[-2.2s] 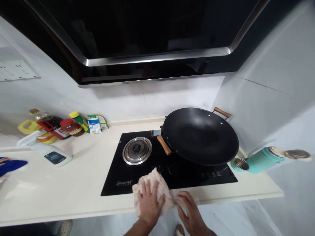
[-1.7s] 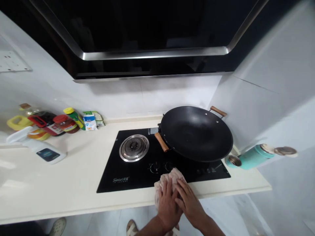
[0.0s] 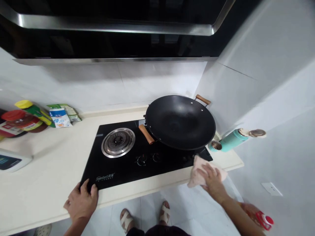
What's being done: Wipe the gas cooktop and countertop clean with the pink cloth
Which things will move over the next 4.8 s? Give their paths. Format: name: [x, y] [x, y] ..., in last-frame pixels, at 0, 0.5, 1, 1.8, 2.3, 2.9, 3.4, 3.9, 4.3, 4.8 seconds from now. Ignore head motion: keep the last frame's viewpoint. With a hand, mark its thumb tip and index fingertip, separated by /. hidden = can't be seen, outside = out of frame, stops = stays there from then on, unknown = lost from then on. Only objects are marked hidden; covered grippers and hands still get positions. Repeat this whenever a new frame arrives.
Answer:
pink cloth: [206, 172] [191, 177] [145, 193] [170, 176] [167, 157] [147, 139] [134, 162] [126, 175] [94, 186] [122, 193]
left hand: [92, 183]/[88, 180] [93, 185]/[88, 181] [92, 186]/[88, 182] [92, 189]/[89, 183] [92, 189]/[89, 184] [93, 191]/[90, 185] [93, 191]/[91, 184] [66, 204]/[70, 192] [44, 203]/[46, 195] [44, 203]/[46, 194]
right hand: [202, 183]/[197, 171] [185, 188]/[180, 175] [138, 201]/[134, 196] [172, 175]/[168, 164] [164, 151]/[162, 147] [143, 137]/[144, 132] [126, 172]/[124, 165] [122, 178]/[123, 168] [73, 206]/[81, 184] [116, 209]/[116, 194]

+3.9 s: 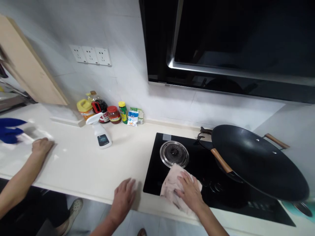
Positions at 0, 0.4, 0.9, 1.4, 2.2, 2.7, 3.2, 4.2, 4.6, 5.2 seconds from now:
pink cloth: [179, 187] [153, 184] [174, 204] [222, 214] [137, 203] [198, 204] [156, 180] [134, 171] [133, 177] [134, 163]
left hand: [132, 190]/[135, 180] [119, 180]/[118, 173] [118, 180]/[117, 172] [118, 181]/[117, 173] [116, 181]/[117, 174] [117, 182]/[117, 175] [116, 184]/[117, 176] [113, 185]/[117, 177] [114, 181]/[112, 174] [140, 170]/[138, 158]
right hand: [178, 188]/[177, 177] [140, 194]/[145, 177] [171, 220]/[170, 202] [219, 229]/[216, 211] [139, 214]/[134, 204] [191, 218]/[192, 198] [150, 188]/[151, 171] [122, 182]/[129, 165] [153, 174]/[152, 166] [156, 174]/[156, 165]

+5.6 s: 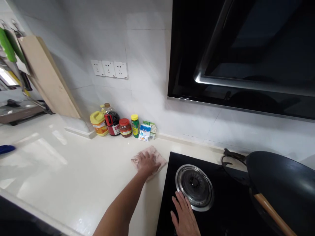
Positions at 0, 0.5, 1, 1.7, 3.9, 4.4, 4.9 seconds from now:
pink cloth: [149, 162] [144, 183] [128, 223] [140, 171] hidden [68, 221] outside
left hand: [160, 164]/[153, 156] [152, 187]/[148, 175] [136, 229]/[135, 211] [147, 172]/[143, 163] unknown

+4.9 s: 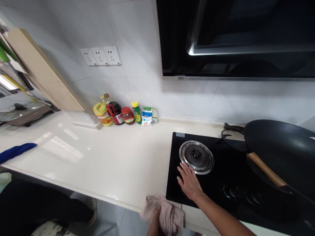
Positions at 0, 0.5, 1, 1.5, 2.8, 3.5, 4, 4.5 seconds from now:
pink cloth: [162, 214] [132, 204] [132, 193] [132, 183] [147, 193] [152, 145] [130, 167] [130, 196]
left hand: [161, 205]/[167, 202] [131, 196]/[132, 196] unknown

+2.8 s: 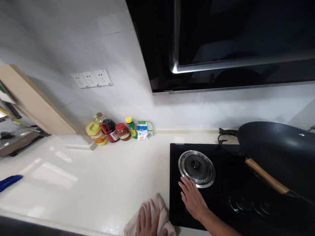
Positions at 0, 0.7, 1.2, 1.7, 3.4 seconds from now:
pink cloth: [150, 218] [151, 160] [129, 189] [131, 225] [153, 214]
left hand: [160, 227]/[159, 209] [158, 156]/[156, 150] [139, 182]/[133, 174] [139, 235]/[133, 218] [155, 215]/[153, 200]

